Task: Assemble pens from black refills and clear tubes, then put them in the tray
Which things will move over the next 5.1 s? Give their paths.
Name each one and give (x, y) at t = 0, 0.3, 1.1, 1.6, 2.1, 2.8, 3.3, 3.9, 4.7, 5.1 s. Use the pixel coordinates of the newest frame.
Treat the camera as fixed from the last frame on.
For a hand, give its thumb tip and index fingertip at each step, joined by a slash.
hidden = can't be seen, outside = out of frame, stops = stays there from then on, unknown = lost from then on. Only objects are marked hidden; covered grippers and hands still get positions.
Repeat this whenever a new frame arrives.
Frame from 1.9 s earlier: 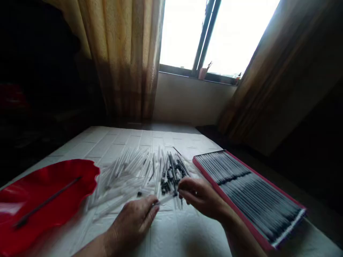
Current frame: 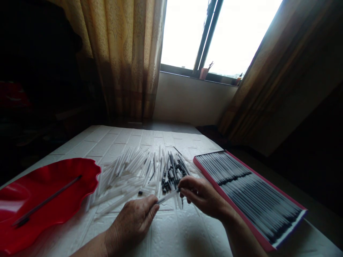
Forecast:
clear pen with black tip: (163, 198) (163, 198) (163, 198) (163, 198) (163, 198) (159, 188) (149, 200) (150, 200) (147, 202) (144, 185)
clear pen cap: hidden hidden hidden hidden hidden hidden hidden hidden (177, 176) (170, 184)
left hand: (155, 205)/(155, 214) (155, 205)/(155, 214) (155, 205)/(155, 213) (156, 206)/(155, 215) (156, 204)/(158, 208) (154, 191)/(152, 188) (155, 201)/(157, 197) (155, 194)/(155, 201) (154, 194)/(150, 205) (153, 183)/(152, 187)
right hand: (181, 191)/(180, 193) (180, 189)/(179, 191) (180, 191)/(180, 193) (180, 191)/(178, 190) (181, 189)/(181, 192) (181, 186)/(181, 189) (174, 202)/(175, 204) (177, 180)/(174, 180) (180, 178)/(179, 176) (174, 187)/(172, 187)

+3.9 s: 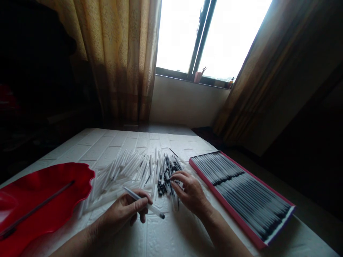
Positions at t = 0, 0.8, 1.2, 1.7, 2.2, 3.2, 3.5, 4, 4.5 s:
clear pen with black tip: (145, 203) (142, 206) (139, 188) (141, 191) (139, 188) (153, 197) (154, 200) (154, 202) (153, 204)
clear pen cap: hidden (173, 178) (165, 187) (160, 193) (164, 183) (165, 192) (164, 196) (161, 199) (160, 201)
left hand: (150, 197)/(151, 205) (149, 197)/(145, 209) (148, 186)/(147, 191) (153, 193)/(152, 198) (149, 189)/(148, 194) (152, 201)/(154, 202) (152, 204)/(155, 204) (150, 206)/(153, 208) (149, 206)/(150, 212)
right hand: (173, 182)/(170, 182) (175, 180)/(175, 177) (169, 189)/(167, 190) (163, 195)/(161, 196) (170, 185)/(168, 184) (169, 192)/(166, 190) (168, 196)/(167, 197) (163, 200)/(159, 200) (160, 202)/(156, 201)

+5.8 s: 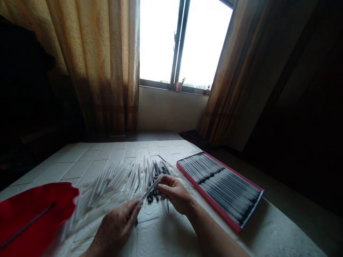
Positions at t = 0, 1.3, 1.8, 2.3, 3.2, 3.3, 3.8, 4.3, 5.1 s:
clear pen with black tip: (151, 189) (206, 156) (207, 160) hidden hidden hidden hidden hidden hidden
clear pen tube: hidden hidden hidden hidden hidden (150, 167) (154, 163) (148, 202) (148, 199)
right hand: (155, 187)/(155, 183) (205, 158)/(206, 156) (205, 160)/(206, 158) (211, 152)/(211, 150) (152, 172)/(151, 170) (149, 170)/(152, 170) (160, 170)/(161, 172) (156, 197)/(156, 198) (163, 195)/(161, 192)

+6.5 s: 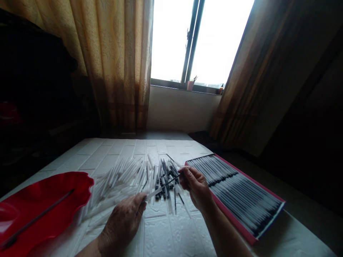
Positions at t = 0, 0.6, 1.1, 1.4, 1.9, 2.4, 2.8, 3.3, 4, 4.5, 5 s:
black pen refill: (169, 181) (158, 190) hidden hidden hidden hidden hidden hidden hidden hidden hidden
small black pen tip: hidden hidden hidden hidden (173, 178) (166, 185) (163, 188) stops
right hand: (185, 168)/(179, 174) (169, 187)/(163, 178) (173, 186)/(169, 183) (173, 189)/(169, 188) (173, 183)/(171, 182) (169, 188)/(165, 188) (165, 191)/(161, 189) (163, 189)/(159, 188) (162, 187)/(169, 200) (164, 190)/(163, 192) (165, 192)/(163, 192)

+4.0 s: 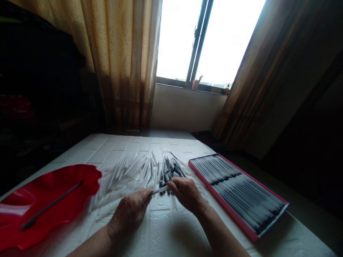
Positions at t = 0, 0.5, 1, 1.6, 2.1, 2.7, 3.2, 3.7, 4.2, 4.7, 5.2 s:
right hand: (167, 182)/(174, 195) (169, 185)/(168, 187) (169, 187)/(168, 187) (170, 188)/(169, 187) (170, 187)/(169, 188) (170, 186)/(170, 190) (171, 187)/(170, 190) (171, 187)/(170, 187) (169, 184)/(171, 190) (170, 187)/(170, 190) (169, 187)/(168, 187)

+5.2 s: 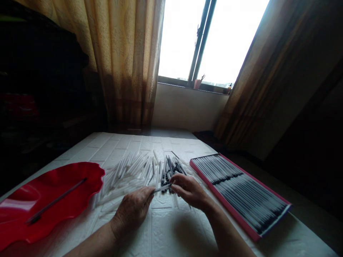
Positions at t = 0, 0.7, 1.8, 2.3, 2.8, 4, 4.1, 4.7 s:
clear pen tube: (160, 188) (160, 189) (159, 189) (160, 185) (150, 185) (141, 180) (141, 180) (158, 188)
small black pen tip: (171, 184) (171, 184) (171, 185) (177, 181) (162, 198) hidden hidden hidden
left hand: (151, 195)/(157, 192) (151, 195)/(156, 192) (150, 195)/(156, 192) (150, 192)/(153, 187) (149, 182)/(151, 183) (141, 177)/(140, 186) (142, 177)/(141, 187) (152, 194)/(156, 192)
right hand: (171, 186)/(170, 186) (171, 182)/(174, 193) (171, 184)/(173, 189) (175, 180)/(173, 181) (160, 201)/(162, 198) (147, 192)/(144, 191) (148, 191)/(144, 189) (170, 174)/(171, 175)

